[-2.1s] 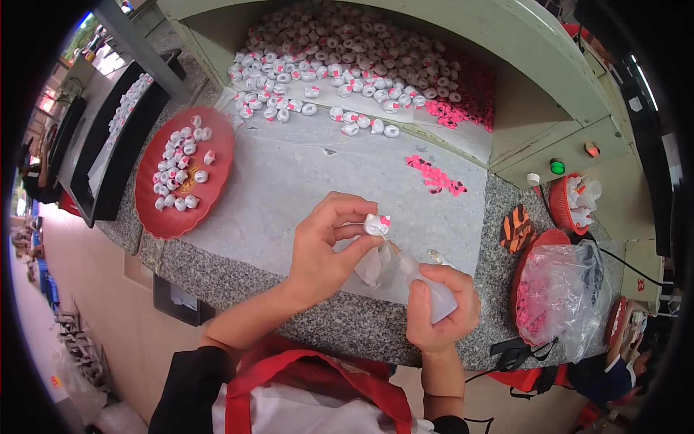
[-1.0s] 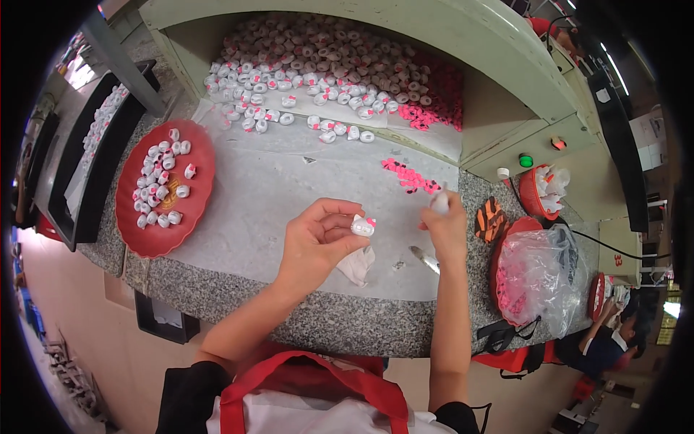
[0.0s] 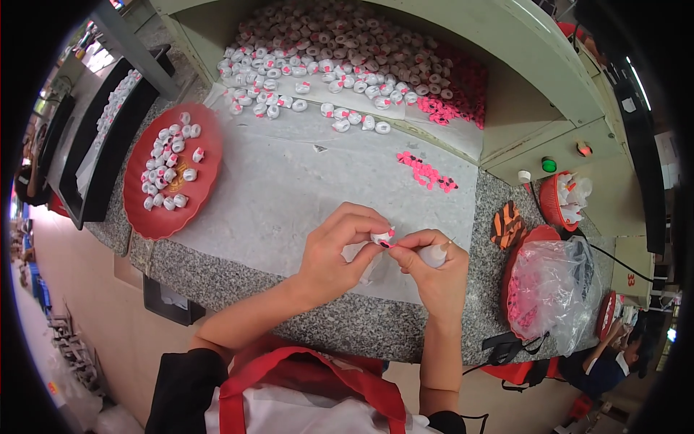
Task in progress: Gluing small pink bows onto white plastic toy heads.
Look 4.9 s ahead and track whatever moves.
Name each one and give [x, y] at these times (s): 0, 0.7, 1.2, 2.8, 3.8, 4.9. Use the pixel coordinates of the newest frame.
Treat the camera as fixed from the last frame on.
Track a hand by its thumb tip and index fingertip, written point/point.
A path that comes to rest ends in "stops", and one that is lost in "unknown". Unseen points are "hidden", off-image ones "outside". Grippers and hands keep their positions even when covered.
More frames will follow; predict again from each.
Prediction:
translucent glue squeeze bottle: [433, 255] [423, 259] [420, 257] [429, 240] [421, 291] [425, 290]
white plastic toy head: [355, 118] [355, 118] [355, 118] [357, 196] [369, 224] [369, 222]
left hand: [374, 246]/[383, 225] [377, 245]/[386, 223] [373, 230]/[377, 208] [352, 197]/[361, 173] [363, 234]/[368, 211] [362, 236]/[364, 206]
right hand: [394, 249]/[402, 244] [389, 249]/[397, 236] [386, 247]/[399, 231] [415, 248]/[431, 225] [401, 279]/[418, 265] [413, 278]/[420, 265]

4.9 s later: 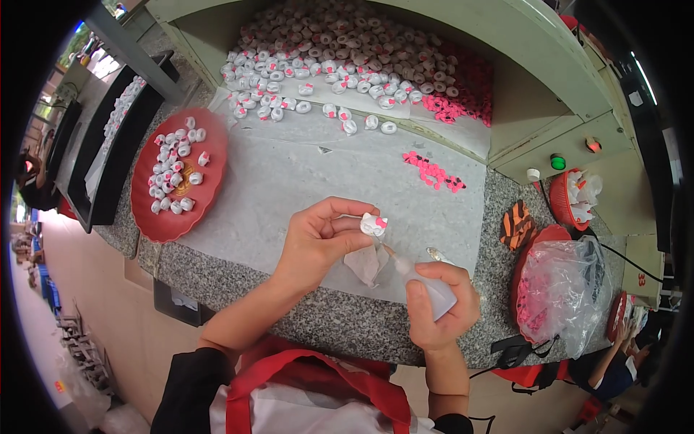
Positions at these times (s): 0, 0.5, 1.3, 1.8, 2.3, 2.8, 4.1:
translucent glue squeeze bottle: [430, 294] [449, 186] [441, 245] [429, 252] [424, 242] [427, 244] [450, 295]
white plastic toy head: [373, 225] [368, 223] [371, 221] [381, 230] [381, 224] [382, 238] hidden
white plastic toy head: [349, 127] [349, 127] [349, 127] [349, 127] [349, 127] [349, 127] [384, 223]
left hand: [367, 239]/[369, 208] [370, 239]/[372, 211] [373, 233]/[374, 209] [373, 242]/[380, 217] [375, 229]/[381, 213] [379, 246]/[382, 228] [379, 237]/[387, 202]
right hand: [418, 282]/[425, 268] [437, 187]/[449, 183] [404, 237]/[408, 230] [392, 241]/[401, 231] [387, 236]/[393, 227] [391, 239]/[396, 227] [433, 288]/[452, 264]

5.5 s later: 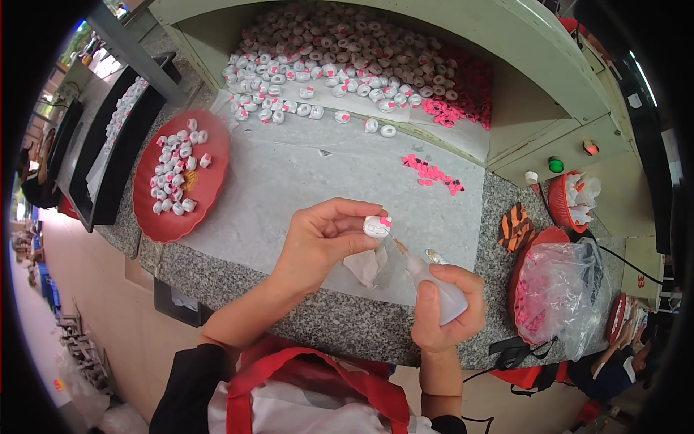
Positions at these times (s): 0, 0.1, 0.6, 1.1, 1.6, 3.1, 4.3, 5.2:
translucent glue squeeze bottle: [441, 295] [441, 295] [461, 204] [450, 249] [431, 261] [427, 258] [431, 260] [430, 264]
white plastic toy head: [376, 226] [374, 224] [378, 223] [385, 227] [390, 235] [391, 234] [391, 240] [391, 242]
small pink bow: hidden hidden hidden [400, 231] [393, 244] [396, 240] hidden hidden
left hand: [370, 243]/[376, 209] [369, 242]/[373, 208] [375, 240]/[379, 208] [382, 239]/[389, 212] [376, 247]/[388, 218] [382, 247]/[394, 220] [380, 249]/[386, 230] [377, 250]/[383, 231]
right hand: [425, 284]/[437, 269] [426, 282]/[437, 268] [445, 198]/[448, 195] [412, 235]/[416, 230] [396, 248]/[407, 238] [394, 244]/[402, 235] [393, 249]/[397, 233] [390, 253]/[397, 234]

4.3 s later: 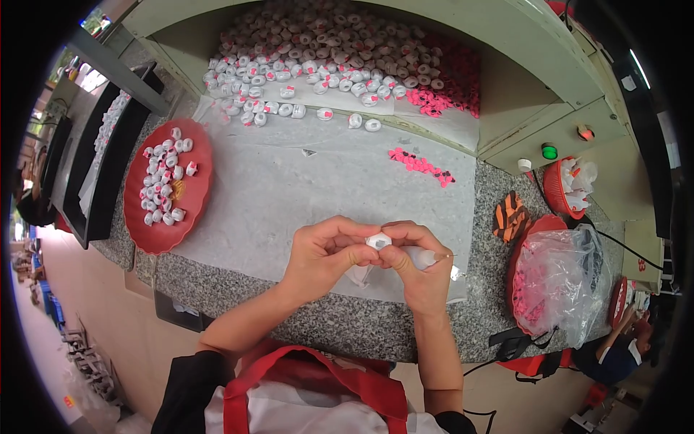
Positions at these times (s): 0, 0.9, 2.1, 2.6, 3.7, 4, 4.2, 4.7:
translucent glue squeeze bottle: [422, 258] [421, 263] [420, 265] [380, 260] [426, 249] [398, 247] [380, 247] [393, 248]
white plastic toy head: [378, 241] [377, 242] [378, 240] [344, 192] [381, 237] [285, 195] hidden hidden
small pink bow: hidden hidden [383, 246] [346, 193] hidden hidden hidden hidden
crumpled white tissue: [359, 273] [359, 273] [359, 273] [351, 257] [377, 267] [373, 223] [360, 235] [370, 259]
left hand: [369, 250]/[374, 229] [366, 251]/[371, 230] [370, 252]/[377, 224] [329, 195]/[345, 184] [370, 248]/[374, 228] [280, 210]/[279, 190] [200, 158]/[195, 143] [323, 147]/[318, 131]
right hand: [382, 248]/[385, 232] [379, 253]/[386, 233] [386, 253]/[389, 227] [359, 260]/[369, 247] [388, 243]/[393, 233] [367, 241]/[374, 233] [354, 250]/[359, 242] [376, 253]/[386, 227]

